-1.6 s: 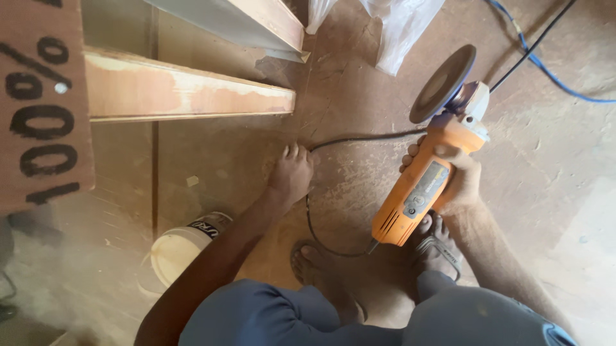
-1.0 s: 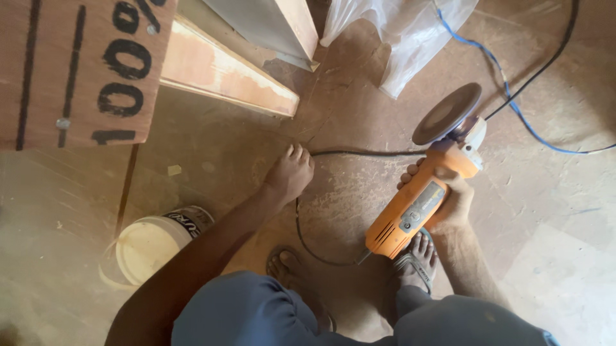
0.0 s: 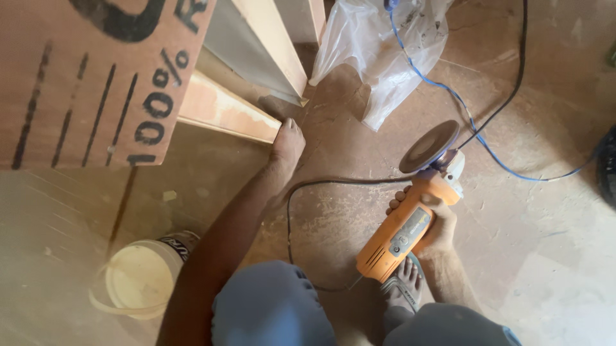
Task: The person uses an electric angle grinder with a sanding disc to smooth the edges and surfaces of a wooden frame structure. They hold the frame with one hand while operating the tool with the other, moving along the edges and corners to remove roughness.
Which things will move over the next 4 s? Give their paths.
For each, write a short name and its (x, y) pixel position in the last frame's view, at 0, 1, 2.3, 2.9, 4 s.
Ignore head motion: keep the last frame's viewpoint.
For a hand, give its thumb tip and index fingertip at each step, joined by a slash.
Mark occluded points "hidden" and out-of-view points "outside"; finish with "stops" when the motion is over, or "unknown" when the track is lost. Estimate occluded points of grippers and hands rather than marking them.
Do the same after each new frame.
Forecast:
orange angle grinder with sanding disc: (418, 206) (449, 194) (458, 188) (456, 195) (454, 198)
left hand: (292, 137)/(289, 131) (368, 90)/(338, 53) (302, 126)/(308, 101) (317, 143)/(313, 123) (346, 168)/(339, 151)
right hand: (424, 200)/(407, 187) (456, 192)/(438, 180) (464, 189)/(446, 178) (462, 196)/(444, 184) (465, 197)/(442, 185)

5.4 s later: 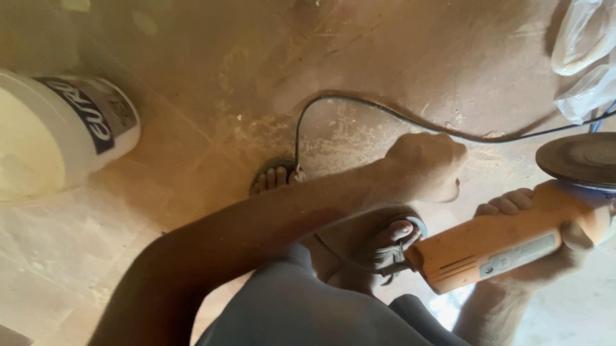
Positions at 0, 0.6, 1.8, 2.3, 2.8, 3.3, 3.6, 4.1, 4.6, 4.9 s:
orange angle grinder with sanding disc: (544, 219) (544, 220) hidden (510, 209) (505, 203) (503, 206) (503, 203) (514, 188) (551, 191) (564, 188)
left hand: (445, 176)/(441, 167) (443, 180)/(437, 171) (422, 205)/(418, 193) (408, 182)/(395, 168) (399, 89)/(426, 51) (395, 19)/outside (399, 32)/outside (445, 97)/(466, 57) (476, 181)/(461, 168) (484, 179)/(469, 171)

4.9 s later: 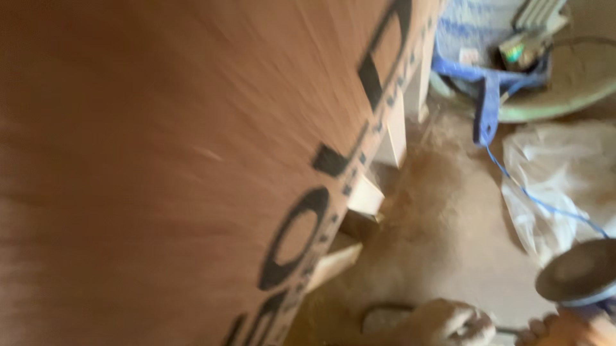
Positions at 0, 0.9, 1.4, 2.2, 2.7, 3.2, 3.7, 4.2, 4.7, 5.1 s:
orange angle grinder with sanding disc: (584, 312) (572, 332) (578, 331) (584, 336) (577, 338) (578, 338) (576, 339) (578, 337) (560, 321) (565, 291)
left hand: (485, 322)/(480, 319) outside (404, 272)/(407, 244) (350, 239)/(363, 209) (371, 248)/(367, 223) (377, 227)/(377, 201) (332, 229)/(372, 193) (355, 226)/(372, 193) outside/(480, 320) outside
right hand: (562, 299)/(534, 274) (585, 342)/(556, 312) (589, 340)/(563, 306) (598, 345)/(563, 314) outside/(563, 312) outside/(558, 316) (594, 345)/(558, 315) outside/(556, 316) (575, 329)/(539, 299) (584, 289)/(541, 265)

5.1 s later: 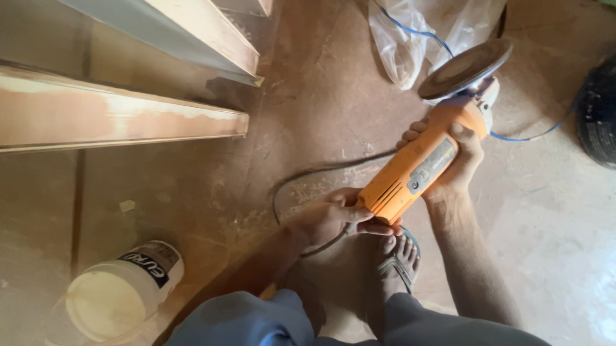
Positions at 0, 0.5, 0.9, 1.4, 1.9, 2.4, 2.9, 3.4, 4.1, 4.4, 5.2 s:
orange angle grinder with sanding disc: (441, 135) (369, 118) (294, 88) (280, 91) (279, 91) (278, 89) (277, 86) (277, 89) (272, 91) (279, 94) (283, 100)
left hand: (369, 215)/(392, 207) (323, 221)/(346, 176) (306, 159)/(287, 139) (289, 156)/(275, 139) (286, 156)/(272, 139) (291, 152)/(278, 138) (290, 155)/(276, 142) (290, 157)/(273, 134) (289, 155)/(270, 138) (293, 152)/(272, 133) (300, 164)/(281, 149)
right hand: (456, 129)/(426, 117) (367, 122)/(355, 105) (290, 99)/(287, 91) (273, 96)/(270, 92) (270, 94)/(268, 89) (270, 90)/(268, 84) (268, 91)/(266, 85) (266, 95)/(264, 85) (264, 97)/(263, 89) (270, 95)/(268, 84) (277, 108)/(276, 94)

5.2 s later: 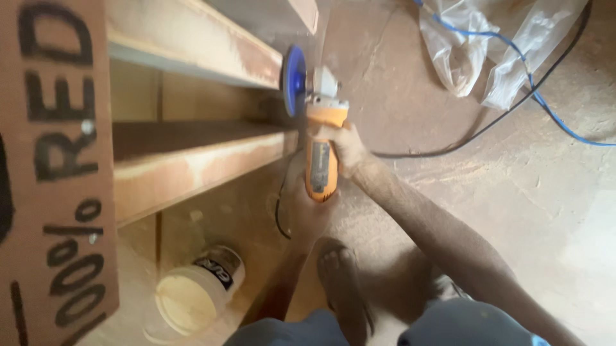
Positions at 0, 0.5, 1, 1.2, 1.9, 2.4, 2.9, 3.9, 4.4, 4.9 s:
orange angle grinder with sanding disc: (323, 125) (366, 122) (325, 115) (322, 114) (320, 112) (315, 108) (314, 119) (474, 143) (524, 168) (519, 173)
left hand: (341, 190)/(321, 172) (371, 190)/(348, 170) (340, 179)/(321, 161) (335, 177)/(320, 162) (330, 174)/(312, 150) (330, 175)/(310, 146) (330, 187)/(317, 167) (428, 241)/(419, 177) (448, 258)/(447, 199) (442, 261)/(445, 209)
right hand: (318, 135)/(316, 116) (357, 132)/(351, 122) (316, 124)/(312, 116) (314, 121)/(312, 114) (313, 116)/(309, 101) (307, 116)/(303, 106) (301, 125)/(299, 113) (470, 147)/(458, 124) (532, 172)/(511, 155) (533, 175)/(509, 156)

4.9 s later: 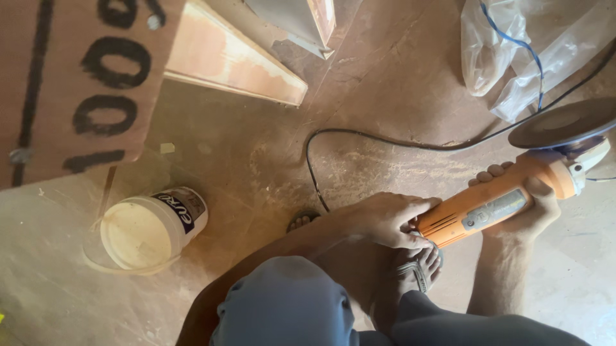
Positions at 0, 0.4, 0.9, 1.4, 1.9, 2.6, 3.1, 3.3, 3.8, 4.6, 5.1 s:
orange angle grinder with sanding disc: (520, 181) (520, 187) (523, 188) (501, 175) (376, 69) (355, 57) (354, 57) (354, 53) (353, 37) (356, 14) (336, 6)
left hand: (426, 250)/(438, 203) (360, 127)/(364, 97) (296, 78)/(334, 33) (336, 106)/(334, 70) (368, 144)/(346, 112) (357, 125)/(337, 107) (349, 124)/(333, 106) (349, 123)/(332, 108) (346, 118)/(329, 81) (341, 126)/(322, 78) (324, 132)/(300, 92)
right hand: (532, 185)/(510, 165) (534, 190)/(510, 171) (535, 195)/(508, 174) (508, 180)/(487, 156) (369, 80)/(364, 67) (346, 66)/(340, 57) (346, 63)/(340, 56) (343, 63)/(338, 56) (340, 48)/(336, 36) (329, 20)/outside (303, 13)/outside

